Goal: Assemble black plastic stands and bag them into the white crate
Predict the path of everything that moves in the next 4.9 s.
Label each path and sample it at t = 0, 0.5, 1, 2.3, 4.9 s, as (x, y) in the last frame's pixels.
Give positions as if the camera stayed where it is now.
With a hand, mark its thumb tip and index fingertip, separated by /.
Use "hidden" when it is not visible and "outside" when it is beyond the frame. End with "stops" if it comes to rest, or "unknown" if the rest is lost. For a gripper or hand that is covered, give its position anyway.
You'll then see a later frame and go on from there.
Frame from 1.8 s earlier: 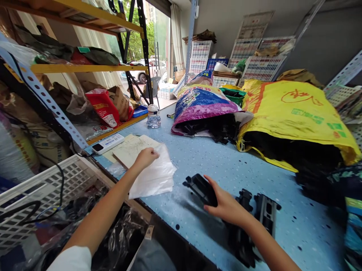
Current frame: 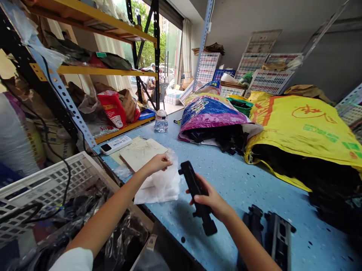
black plastic stand: (198, 197) (199, 190) (228, 214) (202, 225) hidden
clear plastic bag: (165, 172) (167, 168) (198, 208) (194, 212) hidden
left hand: (174, 163)/(169, 163) (181, 159)/(180, 162) (219, 188)/(222, 195) (201, 205)/(204, 202) (109, 185)/(114, 184)
right hand: (196, 196)/(193, 172) (200, 201)/(189, 168) (236, 241)/(224, 193) (247, 258)/(243, 232) (205, 263)/(197, 234)

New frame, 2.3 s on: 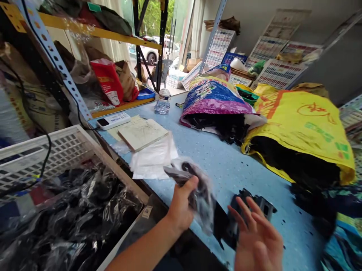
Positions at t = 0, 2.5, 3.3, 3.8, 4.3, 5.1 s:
black plastic stand: (236, 214) (236, 214) (231, 207) (224, 204) (191, 182) (219, 185)
clear plastic bag: hidden (154, 158) (163, 156) (162, 158) (163, 156) (201, 157)
left hand: (203, 184)/(204, 182) (108, 160)/(113, 160) (167, 158)/(166, 163) (166, 158)/(164, 158) (168, 153)/(165, 159) (201, 181)/(195, 182)
right hand: (242, 230)/(240, 210) (196, 231)/(192, 209) (230, 213)/(227, 194) (224, 214)/(226, 193) (191, 196)/(186, 173) (211, 185)/(206, 170)

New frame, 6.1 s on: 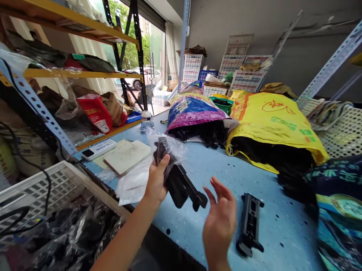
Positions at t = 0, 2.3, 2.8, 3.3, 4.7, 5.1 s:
black plastic stand: (250, 224) hidden hidden hidden (229, 212) (228, 211)
left hand: (174, 159)/(170, 155) outside (91, 231)/(93, 233) (146, 182)/(149, 177) (142, 172)/(147, 166) (141, 169)/(144, 168)

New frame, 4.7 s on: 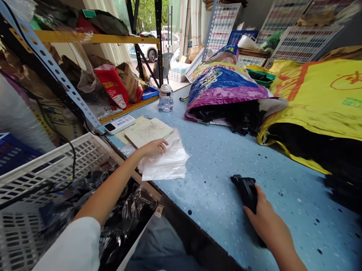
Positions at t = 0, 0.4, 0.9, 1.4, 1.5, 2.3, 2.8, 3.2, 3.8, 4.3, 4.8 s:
black plastic stand: (250, 202) (248, 200) (249, 200) (249, 200) (250, 200) (250, 201) (249, 200) (170, 152) (168, 145) (181, 147) (201, 150)
clear plastic bag: (167, 157) (166, 156) (168, 156) (168, 157) (168, 157) (168, 155) (167, 155) (162, 155) (163, 145) (170, 135) (199, 130)
left hand: (164, 152)/(168, 146) (162, 148)/(165, 148) (166, 148)/(166, 141) (167, 155)/(167, 152) (165, 156)/(166, 156) (162, 146)/(163, 145) (160, 146)/(163, 143) (156, 141)/(159, 135) (160, 134)/(167, 131) (168, 127)/(174, 122) (197, 158)/(208, 157)
right hand: (248, 201)/(256, 186) (251, 202)/(256, 186) (251, 203)/(256, 186) (251, 202)/(256, 186) (250, 202)/(257, 186) (250, 201)/(256, 186) (249, 202)/(253, 185) (179, 159)/(166, 144) (171, 150)/(168, 140) (174, 145)/(179, 132) (202, 143)/(201, 137)

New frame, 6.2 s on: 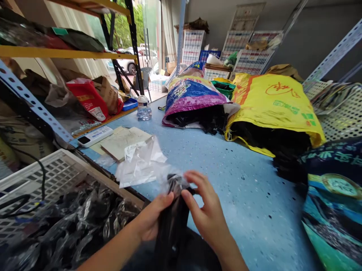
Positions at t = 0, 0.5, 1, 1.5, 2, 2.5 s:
black plastic stand: (173, 220) (163, 244) (166, 229) (197, 170) (199, 168) (198, 179)
clear plastic bag: (173, 183) (162, 209) (163, 212) (198, 158) (200, 159) (197, 172)
left hand: (174, 193)/(181, 196) (163, 227)/(171, 229) (156, 230)/(160, 218) (193, 158)/(196, 163) (195, 176)/(200, 172) (183, 178)/(187, 171)
right hand: (184, 191)/(184, 175) (181, 240)/(174, 239) (175, 258)/(171, 258) (202, 170)/(205, 167) (197, 172)/(201, 164) (206, 177)/(204, 176)

